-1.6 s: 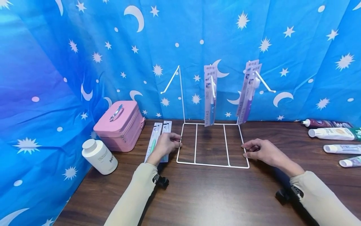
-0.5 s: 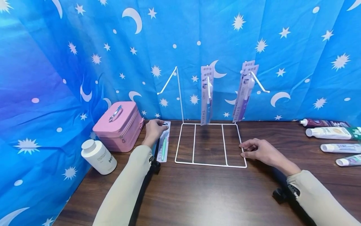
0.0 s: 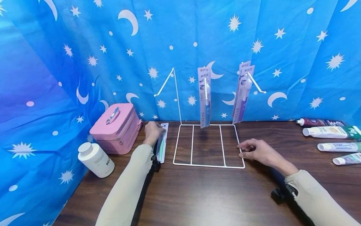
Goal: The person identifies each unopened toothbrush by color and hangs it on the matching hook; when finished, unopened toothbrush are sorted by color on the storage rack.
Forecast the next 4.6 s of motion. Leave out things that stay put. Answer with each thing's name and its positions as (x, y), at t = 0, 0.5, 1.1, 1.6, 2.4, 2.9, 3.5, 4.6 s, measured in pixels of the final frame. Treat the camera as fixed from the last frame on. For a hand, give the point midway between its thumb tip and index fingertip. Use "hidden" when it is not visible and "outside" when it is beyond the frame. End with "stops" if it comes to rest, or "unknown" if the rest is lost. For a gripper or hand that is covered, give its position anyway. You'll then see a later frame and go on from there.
packaged green toothbrush: (162, 143) (165, 140) (166, 139) (166, 135) (160, 128) (159, 126) (161, 123) (169, 105)
left hand: (166, 129) (170, 130) (173, 122) (169, 120) (155, 114) (153, 110) (157, 106) (167, 91)

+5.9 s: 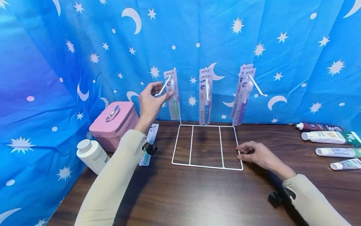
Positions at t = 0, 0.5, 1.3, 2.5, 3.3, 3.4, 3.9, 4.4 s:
packaged green toothbrush: (150, 144) (150, 144) (150, 143) (153, 142) (156, 133) (157, 131) (158, 124) (157, 121)
left hand: (170, 88) (162, 103) (156, 124) (157, 132) (157, 116) (157, 114) (156, 106) (152, 103)

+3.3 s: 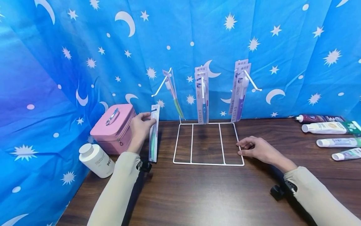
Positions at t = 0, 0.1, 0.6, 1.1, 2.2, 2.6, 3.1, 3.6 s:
packaged green toothbrush: (154, 133) (154, 132) (154, 125) (151, 122) (158, 122) (161, 115) (165, 107) (167, 103)
left hand: (155, 117) (155, 115) (153, 107) (148, 104) (156, 104) (159, 99) (163, 94) (165, 91)

